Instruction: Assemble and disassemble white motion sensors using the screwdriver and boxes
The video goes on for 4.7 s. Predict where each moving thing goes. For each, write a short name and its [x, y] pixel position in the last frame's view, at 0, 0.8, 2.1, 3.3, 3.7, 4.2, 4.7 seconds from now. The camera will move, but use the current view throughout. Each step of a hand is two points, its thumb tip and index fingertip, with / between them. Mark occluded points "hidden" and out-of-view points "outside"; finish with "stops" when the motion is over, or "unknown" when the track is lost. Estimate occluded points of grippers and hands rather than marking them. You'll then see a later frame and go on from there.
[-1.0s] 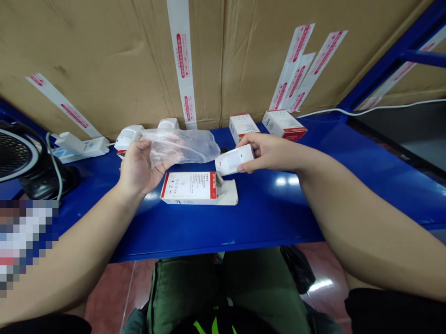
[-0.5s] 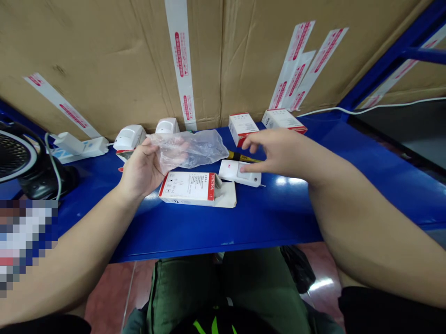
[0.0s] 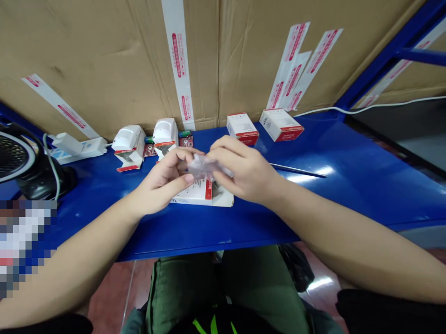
clear plastic bag: [201, 167] [221, 184] [219, 172] hidden hidden hidden hidden
red and white cardboard box: [195, 191] [191, 179] [191, 177] [187, 169] [185, 169] [186, 174] [188, 169]
left hand: [199, 179]/[192, 170] [195, 199]/[196, 162] [198, 184]/[202, 163] [195, 179]/[196, 153] [194, 180]/[194, 153] [195, 186]/[194, 159] [194, 182]/[191, 155]
right hand: [214, 165]/[203, 169] [220, 189]/[219, 195] [218, 172]/[218, 164] [207, 176]/[200, 163] [206, 186]/[206, 160] [207, 172]/[210, 158] [206, 181]/[202, 169]

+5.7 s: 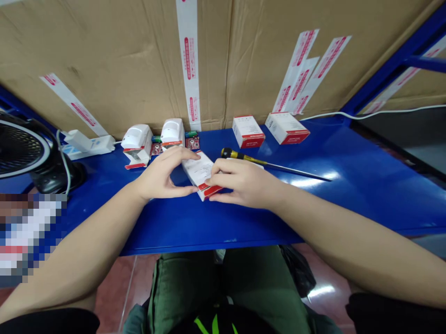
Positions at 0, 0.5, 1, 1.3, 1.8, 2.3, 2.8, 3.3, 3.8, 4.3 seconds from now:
red and white cardboard box: [201, 173] [204, 158] [207, 141] [205, 135] [209, 136] stops
white motion sensor (front shell): [237, 173] [237, 173] [237, 173] [237, 173] [237, 173] [244, 171] [245, 182] [242, 180] [231, 176] [211, 185]
black and yellow screwdriver: [260, 162] [260, 162] [255, 158] [252, 156] [249, 153] [260, 166] [260, 174] [311, 109] [351, 86] [356, 75]
left hand: [198, 189]/[200, 162] [176, 155]/[180, 154] [169, 152]/[173, 144] [169, 155]/[175, 144] [182, 159]/[189, 149] [215, 193]/[233, 177] [217, 198]/[238, 178] [220, 200]/[236, 188] [208, 187]/[234, 181] [211, 197]/[218, 181]
right hand: [207, 197]/[207, 190] [196, 176]/[197, 173] [208, 149]/[203, 148] [210, 141]/[204, 142] [249, 157]/[242, 153] [252, 156]/[249, 156] [249, 174]/[245, 174] [291, 106]/[289, 95] outside/[335, 83] [330, 83]/[330, 72]

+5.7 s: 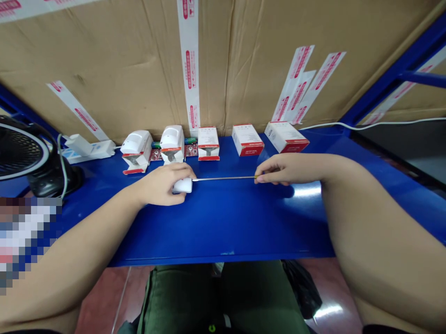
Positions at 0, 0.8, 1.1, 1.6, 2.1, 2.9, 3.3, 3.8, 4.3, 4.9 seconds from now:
black and yellow screwdriver: [257, 177] [255, 181] [255, 179] [255, 177] [252, 179] [247, 178] [247, 179] [259, 176] [253, 179] [274, 175]
small silver screw: hidden hidden hidden hidden hidden hidden hidden [210, 178] [215, 186] [215, 186]
left hand: [182, 193]/[193, 184] [182, 194]/[195, 186] [183, 193]/[195, 185] [182, 193]/[195, 184] [183, 193]/[195, 185] [185, 194]/[196, 184] [185, 194]/[196, 184] [185, 193]/[197, 183] [203, 183]/[200, 186] [186, 193]/[193, 176]
right hand: [252, 187]/[257, 189] [250, 188]/[257, 190] [249, 187]/[259, 188] [247, 187]/[256, 180] [245, 185]/[254, 184] [241, 182]/[248, 186] [239, 186]/[245, 184] [249, 182]/[256, 184] [245, 185]/[251, 187] [258, 177]/[264, 172]

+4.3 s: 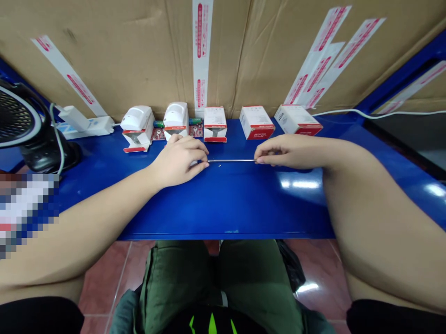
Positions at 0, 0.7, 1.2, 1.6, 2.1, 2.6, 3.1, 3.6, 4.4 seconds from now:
white motion sensor (front shell): [187, 162] [186, 161] [190, 162] [196, 166] [200, 166] [194, 157] [178, 161] [158, 164] [158, 164]
sensor base with red circuit board: hidden hidden hidden hidden hidden [215, 162] [220, 177] [218, 177] [213, 149]
black and yellow screwdriver: [261, 161] [283, 157] [305, 162] stops
green and blue battery: hidden hidden hidden hidden hidden [217, 161] [234, 175] [234, 175] [243, 154]
left hand: [208, 163]/[204, 167] [190, 172]/[197, 156] [197, 177]/[200, 158] [205, 183]/[207, 161] [211, 189]/[211, 159] [211, 181]/[202, 148] [186, 176]/[184, 156] [207, 191]/[219, 171] [205, 166]/[209, 145]
right hand: [252, 166]/[257, 169] [266, 159]/[271, 154] outside unknown

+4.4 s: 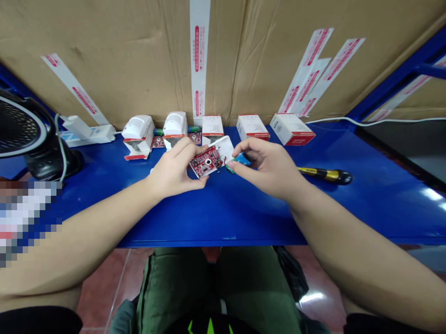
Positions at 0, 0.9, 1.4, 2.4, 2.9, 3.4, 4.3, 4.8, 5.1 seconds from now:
sensor base with red circuit board: [211, 158] [214, 160] [218, 184] stops
black and yellow screwdriver: [305, 171] [305, 171] [305, 171] [301, 169] [285, 142] [238, 63] [212, 83] [207, 81] [216, 80]
green and blue battery: [239, 162] [236, 175] [236, 184] stops
left hand: [203, 173]/[207, 154] [210, 174]/[212, 157] [209, 197]/[213, 179] [210, 196]/[217, 176] [208, 196]/[219, 173] [211, 196]/[217, 178] [211, 196]/[212, 186] stops
right hand: [225, 165]/[230, 162] [220, 165]/[224, 161] [240, 182]/[236, 176] [325, 177]/[320, 178] unknown

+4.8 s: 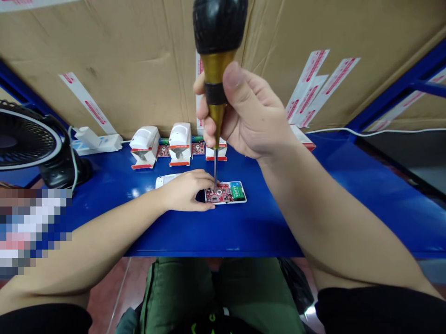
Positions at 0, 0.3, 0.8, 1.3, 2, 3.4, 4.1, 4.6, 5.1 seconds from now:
black and yellow screwdriver: [217, 113] [225, 111] [219, 114] [229, 118] [227, 111] [282, 83] [255, 165] [260, 171] [238, 168]
left hand: [215, 207]/[215, 196] [217, 208]/[214, 195] [215, 208]/[213, 195] [216, 209]/[218, 191] [217, 213]/[218, 193] [218, 184]/[217, 186] [203, 178]/[210, 179] [204, 182]/[211, 184] [205, 184]/[212, 184]
right hand: [215, 28]/[198, 90] [250, 6]/[223, 104] [226, 28]/[190, 83] [224, 46]/[206, 98] [260, 5]/[211, 98] outside/[248, 60] [235, 181]/[239, 165] [248, 179]/[257, 176] [241, 210]/[237, 191]

